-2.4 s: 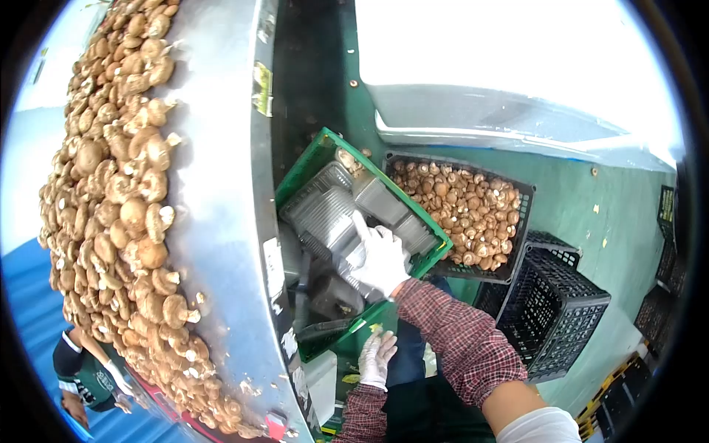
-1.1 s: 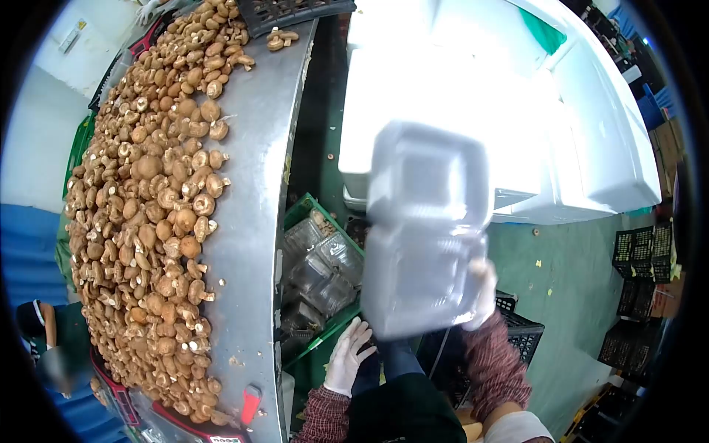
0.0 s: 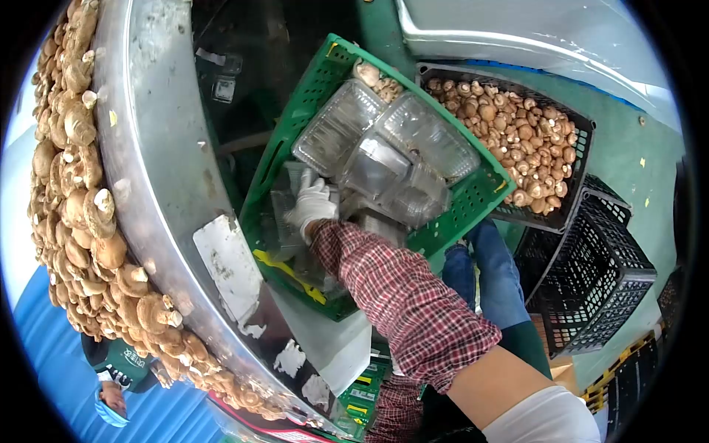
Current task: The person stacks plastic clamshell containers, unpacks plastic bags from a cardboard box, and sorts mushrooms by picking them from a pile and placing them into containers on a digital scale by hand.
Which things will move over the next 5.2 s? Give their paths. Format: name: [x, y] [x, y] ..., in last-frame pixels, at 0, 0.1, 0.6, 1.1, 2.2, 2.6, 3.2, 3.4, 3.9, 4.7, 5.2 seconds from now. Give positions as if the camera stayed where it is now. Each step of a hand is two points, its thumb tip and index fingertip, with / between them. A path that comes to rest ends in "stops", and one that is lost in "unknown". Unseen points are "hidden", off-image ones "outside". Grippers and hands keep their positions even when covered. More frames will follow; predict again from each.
clear clamshell container: [290, 210] [293, 204] [440, 253] [542, 300] [488, 265] [340, 154] [353, 131] [353, 131] [353, 131] hidden hidden
clear clamshell container: hidden hidden hidden hidden [315, 252] [315, 252] [312, 236] [298, 244] [362, 246] [342, 128] [347, 131]
stack of small clear clamshells: hidden hidden hidden hidden [357, 273] [357, 273] [357, 273] [357, 273] [357, 273] [357, 273] [354, 256]
left hand: [417, 326]/[411, 310] [416, 326]/[412, 313] [392, 327]/[413, 303] [426, 382]/[433, 331] [395, 316]/[406, 302] [407, 315]/[401, 303] [411, 330]/[410, 317] [409, 332]/[410, 321] [428, 322]/[430, 307] [400, 310]/[398, 298] [400, 310]/[398, 298]
right hand: [288, 215]/[314, 168] [305, 207]/[328, 167] [529, 283]/[538, 200] [619, 359]/[643, 262] [545, 309]/[555, 261] [397, 166]/[426, 101] [325, 261]/[342, 230] [322, 258]/[327, 236] [387, 193]/[376, 185] [381, 132]/[347, 118] [382, 246]/[377, 209]

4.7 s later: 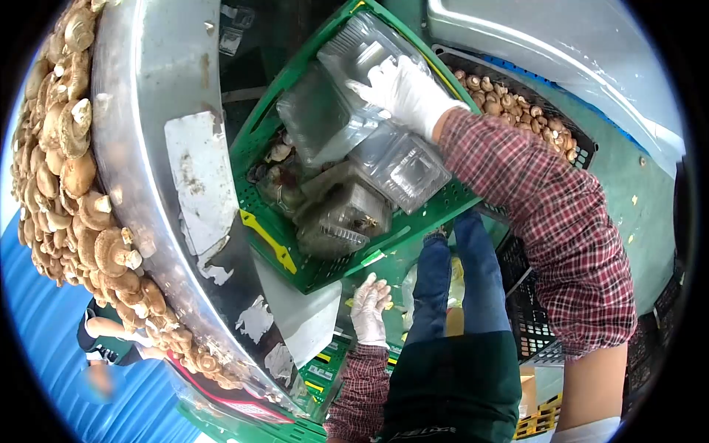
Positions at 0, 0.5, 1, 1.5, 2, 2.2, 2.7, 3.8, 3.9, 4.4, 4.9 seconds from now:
clear clamshell container: [346, 89] [365, 124] stops
clear clamshell container: [346, 203] [346, 203] [346, 203] [346, 203] [322, 194] [344, 195] [447, 219] [324, 54] [322, 55] [330, 75] [330, 75]
stack of small clear clamshells: [332, 238] [332, 227] [325, 258] [322, 260] [319, 263] [313, 260] [312, 241] hidden hidden [314, 247] [310, 246]
left hand: [373, 289]/[372, 276] [373, 289]/[372, 276] [344, 294]/[327, 286] [344, 283]/[294, 281] [334, 298]/[300, 287] [316, 299]/[283, 299] [358, 292]/[324, 273] [304, 89]/[310, 91] [307, 77]/[313, 89] [342, 178]/[331, 169] [341, 257]/[329, 244]
right hand: [386, 99]/[354, 78] [363, 220]/[364, 181] [320, 274]/[313, 262] [314, 285]/[310, 268] [344, 185]/[337, 172] [327, 223]/[326, 213] [482, 263]/[476, 230] [499, 93]/[479, 77] [500, 134]/[484, 119] [431, 177]/[438, 147] [432, 181]/[433, 175]

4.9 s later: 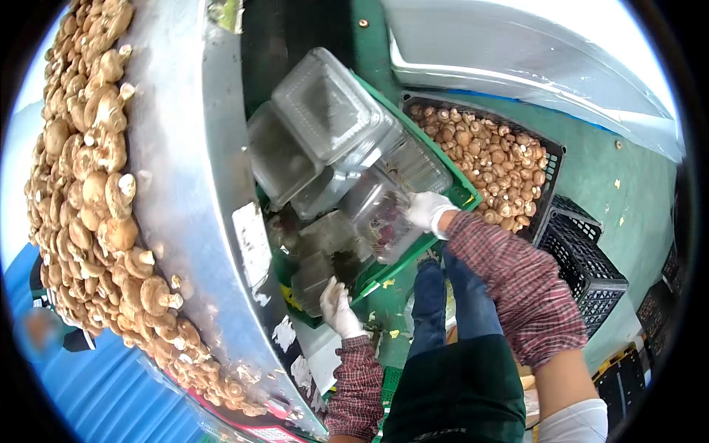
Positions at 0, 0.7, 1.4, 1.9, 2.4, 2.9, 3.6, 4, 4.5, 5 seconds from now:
clear clamshell container: [343, 172] [343, 172] [343, 172] [343, 172] [343, 172] [343, 172] [343, 172] [328, 157] hidden hidden
stack of small clear clamshells: [315, 282] [314, 281] [416, 313] [483, 315] [526, 290] [518, 285] [501, 277] [506, 275] [511, 265] [520, 261]
stack of clear clamshells: [382, 213] [515, 240] [472, 297] [523, 316] [547, 307] [543, 305] [531, 300] [536, 298] [542, 287] [552, 283]
green plastic crate: [357, 199] [357, 199] [357, 199] [357, 199] [357, 199] [357, 199] [352, 183] [356, 181] [341, 190] [341, 190]
left hand: [342, 290]/[331, 280] [313, 315]/[311, 306] [429, 363]/[366, 349] [475, 377]/[429, 333] [489, 318]/[490, 288] [388, 231]/[390, 218] [397, 144]/[393, 145] [387, 188]/[369, 165] [353, 225]/[351, 197] [348, 252]/[348, 236]
right hand: [411, 216]/[413, 209] [505, 285]/[488, 271] [460, 361]/[459, 337] [492, 377]/[487, 346] [520, 330]/[507, 318] [489, 339]/[495, 322] [476, 336]/[488, 317] [478, 342]/[491, 322] [484, 334]/[500, 310] [494, 330]/[506, 307]

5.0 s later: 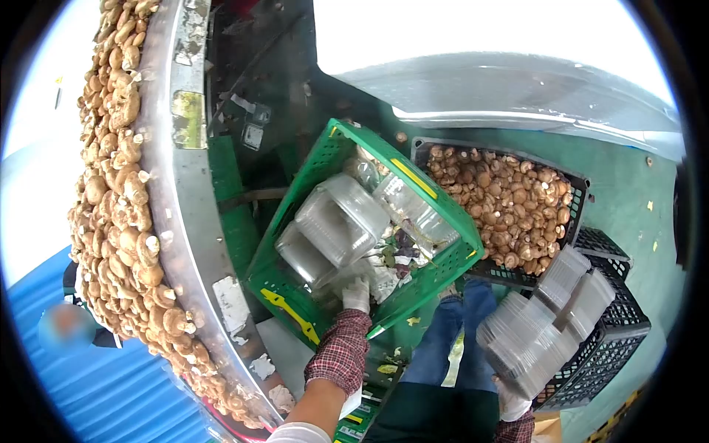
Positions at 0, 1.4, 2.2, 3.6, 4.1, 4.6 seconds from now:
stack of small clear clamshells: [530, 311] [538, 320] [497, 347] [351, 304] stops
stack of clear clamshells: [563, 334] [573, 339] [548, 307] [371, 290] stops
green plastic crate: [360, 235] [361, 235] [358, 243] [358, 243] [347, 242] [294, 238]
left hand: [364, 294]/[365, 279] [449, 244]/[450, 233] [420, 236]/[416, 208] [374, 332]/[387, 327] [366, 323]/[374, 318] [333, 279]/[349, 267]
right hand: [493, 381]/[510, 359] [502, 383]/[518, 363] [508, 376]/[515, 361] [417, 243]/[414, 215] [433, 221]/[416, 196] [315, 168]/[317, 147]

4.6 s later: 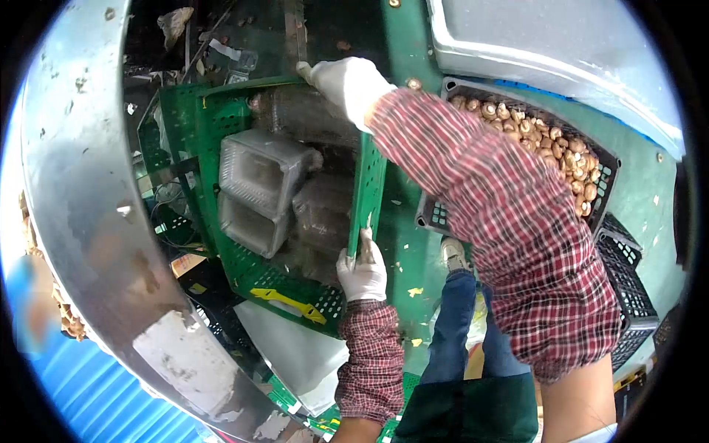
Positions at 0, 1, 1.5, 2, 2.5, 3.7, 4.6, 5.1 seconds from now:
green plastic crate: [290, 199] [332, 234] hidden hidden hidden hidden hidden hidden
handful of brown mushrooms: hidden hidden hidden hidden hidden [170, 438] outside outside
left hand: [339, 252]/[359, 235] [472, 329]/[481, 315] unknown
right hand: [327, 99]/[329, 73] [553, 296]/[555, 256] outside outside outside outside/[164, 439] outside outside

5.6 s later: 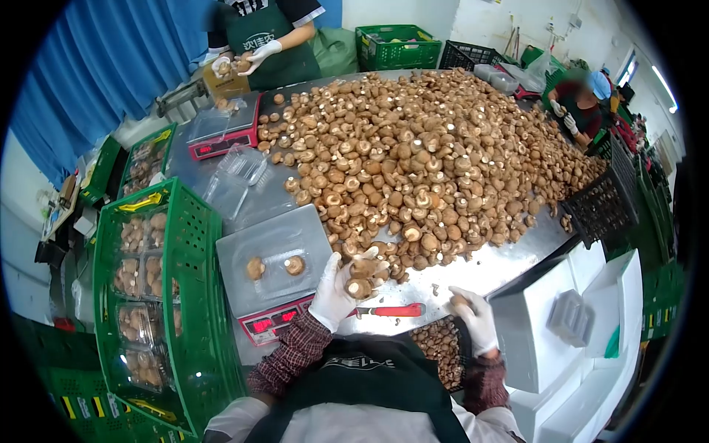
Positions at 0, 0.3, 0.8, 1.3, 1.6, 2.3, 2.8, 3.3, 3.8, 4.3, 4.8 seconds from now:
handful of brown mushrooms: [363, 277] [366, 277] [309, 270] [289, 269] [274, 284] [274, 284] [274, 284] [274, 284] [274, 284] [274, 284] hidden
handful of brown mushrooms: hidden hidden hidden [431, 201] [413, 187] [403, 220] [334, 267] [330, 268] [348, 278] [350, 289] [290, 268]
left hand: [337, 253]/[371, 252] [359, 265]/[377, 250] [325, 266]/[316, 240] [310, 272]/[296, 244] [333, 284]/[334, 265] [373, 264]/[364, 241] [307, 257]/[341, 236] [300, 261]/[333, 239] [325, 284]/[347, 249] [357, 308]/[359, 265] [301, 277]/[282, 241]
right hand: [454, 309]/[452, 290] [449, 316]/[456, 292] [439, 291]/[439, 291] [427, 222]/[424, 204] [405, 216]/[401, 187] [412, 231]/[408, 189] [393, 248]/[395, 211] [380, 248]/[372, 227] [372, 270]/[370, 247] [370, 291]/[366, 282] [464, 322]/[466, 313]

